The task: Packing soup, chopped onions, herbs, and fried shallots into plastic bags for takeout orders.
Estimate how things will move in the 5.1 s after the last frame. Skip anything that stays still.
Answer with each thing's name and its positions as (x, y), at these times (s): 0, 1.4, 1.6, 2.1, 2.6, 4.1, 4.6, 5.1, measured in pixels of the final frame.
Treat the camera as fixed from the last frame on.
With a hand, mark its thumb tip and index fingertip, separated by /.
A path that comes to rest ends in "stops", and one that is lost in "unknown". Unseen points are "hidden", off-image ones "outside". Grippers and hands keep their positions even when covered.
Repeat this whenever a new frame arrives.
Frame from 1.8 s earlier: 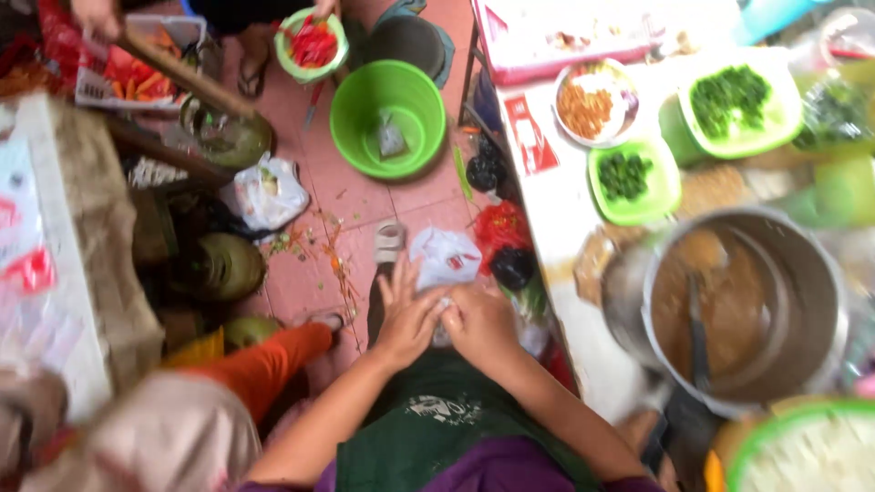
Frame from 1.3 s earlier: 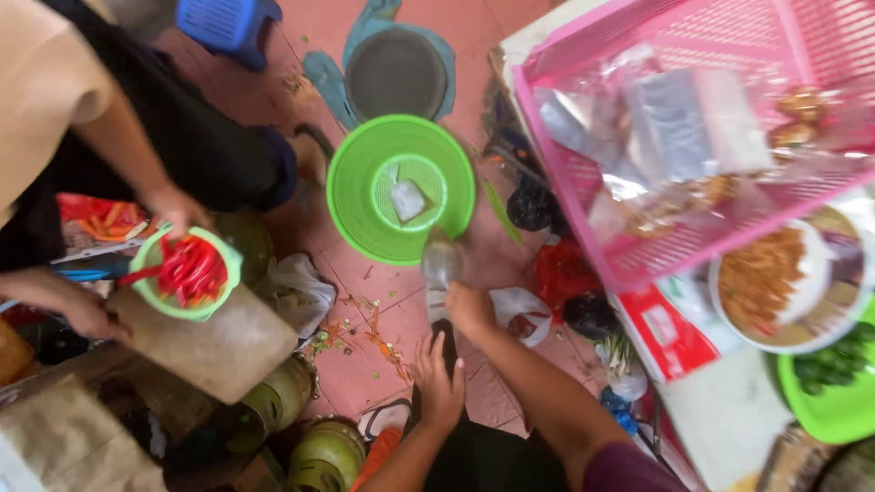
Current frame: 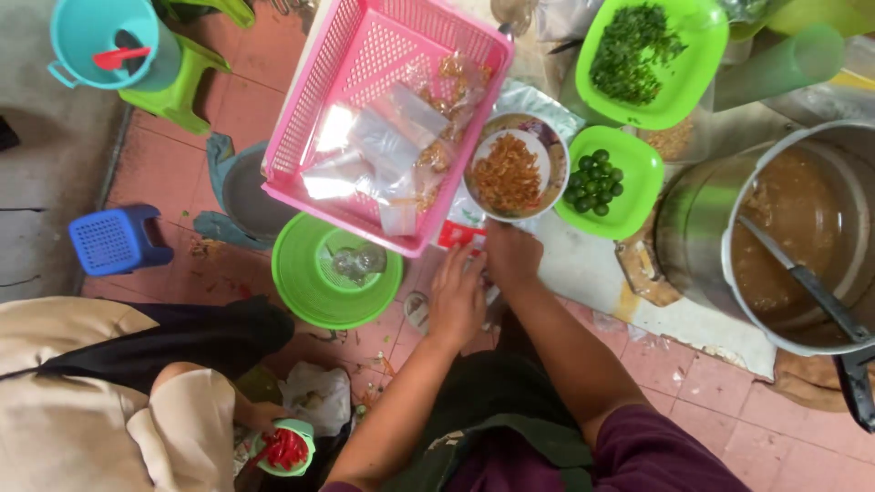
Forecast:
open clear plastic bag: hidden (586, 334) (594, 328) (579, 332) (609, 339) (601, 262) (621, 227) (661, 214)
black-handled metal ladle: (790, 271) (790, 271) (790, 271) (790, 271) (790, 271) (789, 271) (735, 289) (767, 292)
left hand: (477, 285)/(480, 253) (557, 313)/(551, 303) (564, 319)/(563, 313) (551, 338)/(543, 318) (590, 361)/(584, 325) (594, 257)/(601, 243) (620, 206)/(618, 207) (658, 194)/(659, 189)
right hand: (500, 232)/(496, 225) (630, 336)/(631, 327) (624, 337)/(630, 324) (619, 310)/(615, 292) (640, 323)/(658, 283) (779, 289)/(793, 276) (803, 310)/(785, 304) (838, 335)/(822, 323)

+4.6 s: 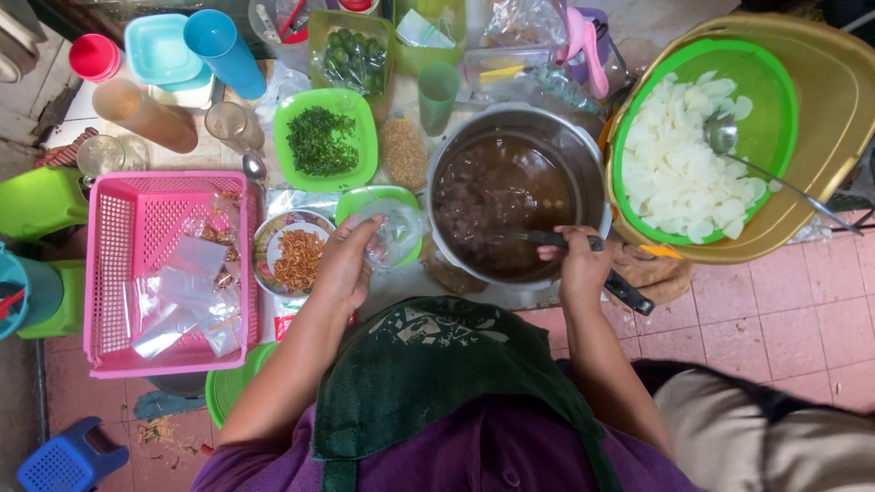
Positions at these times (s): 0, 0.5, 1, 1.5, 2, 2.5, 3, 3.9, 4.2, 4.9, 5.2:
open clear plastic bag: (388, 234) (406, 213) (419, 199) (418, 185) (498, 163) (474, 155) (445, 126) (451, 152) stops
black-handled metal ladle: (526, 236) (533, 230) (511, 244) (533, 246) (540, 219) (588, 210) (528, 252) (527, 231) (478, 244) (491, 266) (489, 277)
left hand: (376, 220)/(379, 221) (392, 201)/(396, 197) (406, 185)/(404, 187) (409, 177)/(414, 170) (472, 137)/(483, 138) (454, 120)/(466, 124) (411, 84)/(425, 85) (436, 124)/(443, 122) (422, 123)/(430, 119) (428, 120)/(433, 119) (431, 122)/(434, 121)
right hand: (573, 230)/(562, 231) (585, 240)/(574, 235) (539, 266)/(534, 263) (593, 253)/(582, 253) (554, 292)/(561, 290) (610, 278)/(609, 268) (543, 265)/(544, 263) (546, 242)/(544, 243) (481, 258)/(484, 252) (518, 289)/(520, 286) (506, 318)/(510, 312)

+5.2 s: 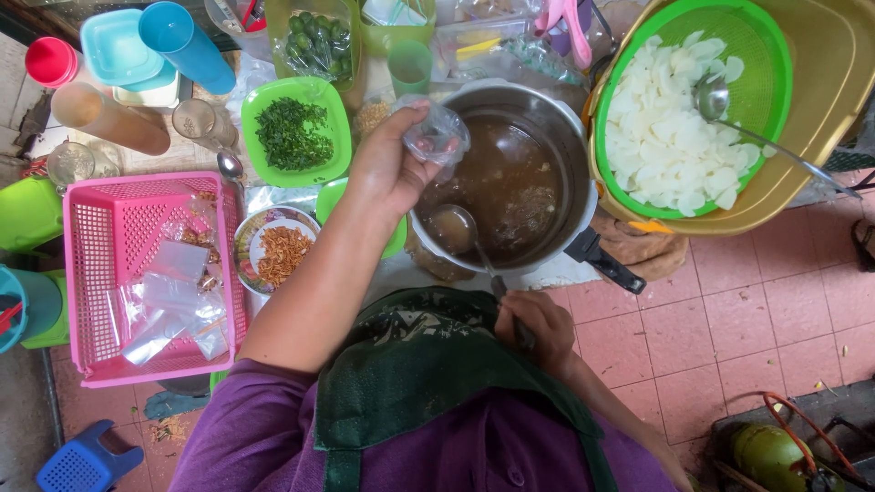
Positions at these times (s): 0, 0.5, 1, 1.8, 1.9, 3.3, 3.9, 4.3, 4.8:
open clear plastic bag: (436, 137) (435, 139) (436, 138) (473, 166) (485, 163) (417, 235) (256, 329) (255, 265) (261, 284)
black-handled metal ladle: (485, 267) (483, 271) (485, 267) (626, 204) (619, 197) (488, 215) stops
left hand: (420, 108)/(423, 107) (419, 110)/(424, 109) (420, 113)/(423, 109) (458, 129)/(475, 132) (460, 130)/(486, 131) (400, 215)/(413, 201) (228, 320)/(240, 309) (221, 262)/(240, 243) (224, 276)/(252, 255)
right hand: (505, 308)/(509, 301) (493, 333)/(497, 316) (505, 316)/(506, 310) (727, 248)/(718, 257) (722, 242)/(723, 245) (565, 205)/(562, 199) (333, 156)/(324, 152) (296, 198)/(291, 193) (269, 270)/(255, 272)

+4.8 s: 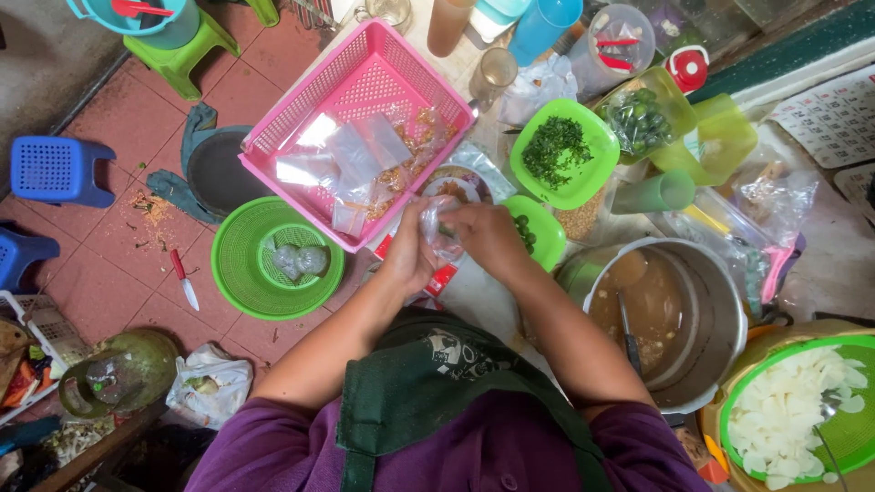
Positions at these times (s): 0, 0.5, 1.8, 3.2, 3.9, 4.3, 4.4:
open clear plastic bag: (440, 230) (416, 241) (541, 419) outside outside outside outside
left hand: (422, 201)/(450, 200) (393, 215)/(419, 215) (533, 392)/(546, 390) outside outside outside outside
right hand: (454, 224)/(442, 215) (454, 216)/(456, 204) (569, 431)/(573, 416) outside outside outside outside

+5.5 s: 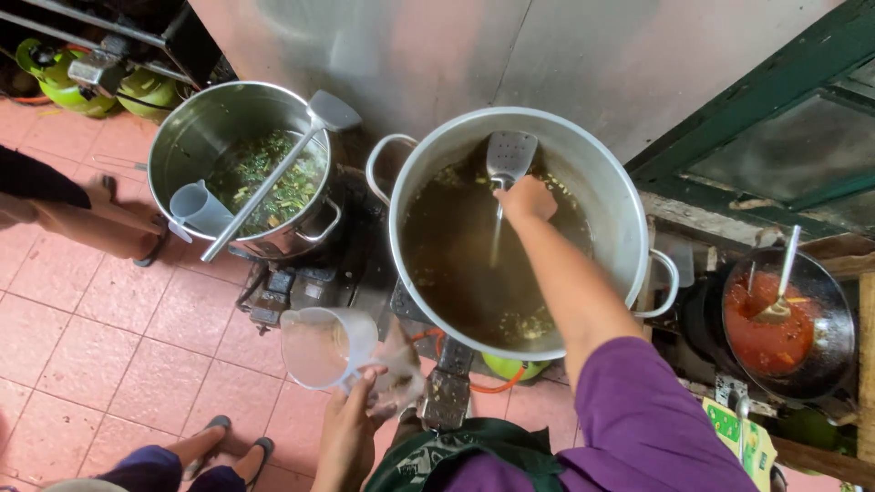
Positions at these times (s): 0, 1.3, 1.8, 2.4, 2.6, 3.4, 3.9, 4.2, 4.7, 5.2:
open clear plastic bag: (395, 374) (328, 362) (323, 352) (312, 380) (315, 378) (368, 380) (341, 421) (329, 365) (378, 319) (430, 306)
clear plastic measuring jug: (330, 347) (242, 328) (232, 315) (228, 348) (233, 348) (368, 255) (496, 211) (472, 218) (518, 267) (507, 269)
metal spatula with wooden handle: (500, 202) (626, 112) (601, 207) (560, 242) (561, 239) (608, 346) stops
left hand: (367, 376)/(379, 370) (278, 360)/(296, 352) (277, 342)/(294, 335) (273, 371)/(287, 365) (276, 373)/(289, 366) (383, 385)/(366, 348) (321, 407)/(332, 405) (316, 364)/(320, 356) (357, 296)/(359, 286) (418, 278)/(423, 280)
right hand: (496, 193)/(516, 193) (648, 59)/(640, 62) (605, 147)/(597, 149) (557, 187)/(560, 188) (555, 184)/(558, 184) (415, 281)/(413, 280) (507, 216)/(508, 221) (494, 223)/(493, 224) (545, 265)/(543, 263) (528, 268)/(528, 267)

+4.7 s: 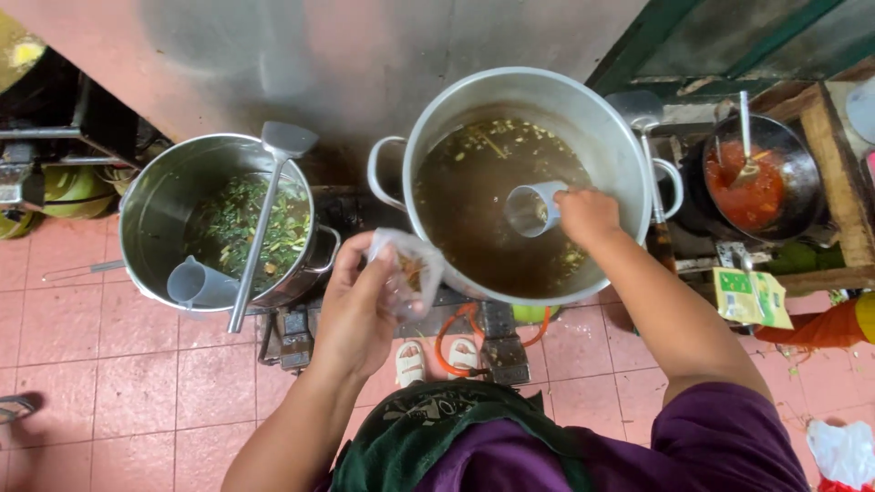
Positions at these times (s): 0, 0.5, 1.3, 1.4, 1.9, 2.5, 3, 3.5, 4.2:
open clear plastic bag: (407, 273) (456, 255) (442, 232) (441, 226) (430, 220) (456, 236) (462, 227) (470, 214) (502, 205)
clear plastic measuring jug: (536, 209) (523, 215) (521, 190) (520, 185) (502, 168) (495, 194) (503, 184) (497, 166) (575, 243)
left hand: (384, 254)/(383, 245) (439, 229)/(444, 231) (428, 207)/(429, 205) (425, 203)/(427, 202) (405, 184)/(411, 185) (455, 172)/(466, 176) (456, 158)/(468, 156) (443, 146)/(468, 151) (507, 171)/(520, 159)
right hand: (562, 206)/(559, 205) (544, 214)/(544, 214) (558, 185)/(558, 188) (561, 185)/(558, 192) (552, 177)/(539, 179) (537, 170)/(536, 169) (521, 162)/(526, 160) (522, 195)/(519, 184) (595, 282)/(617, 269)

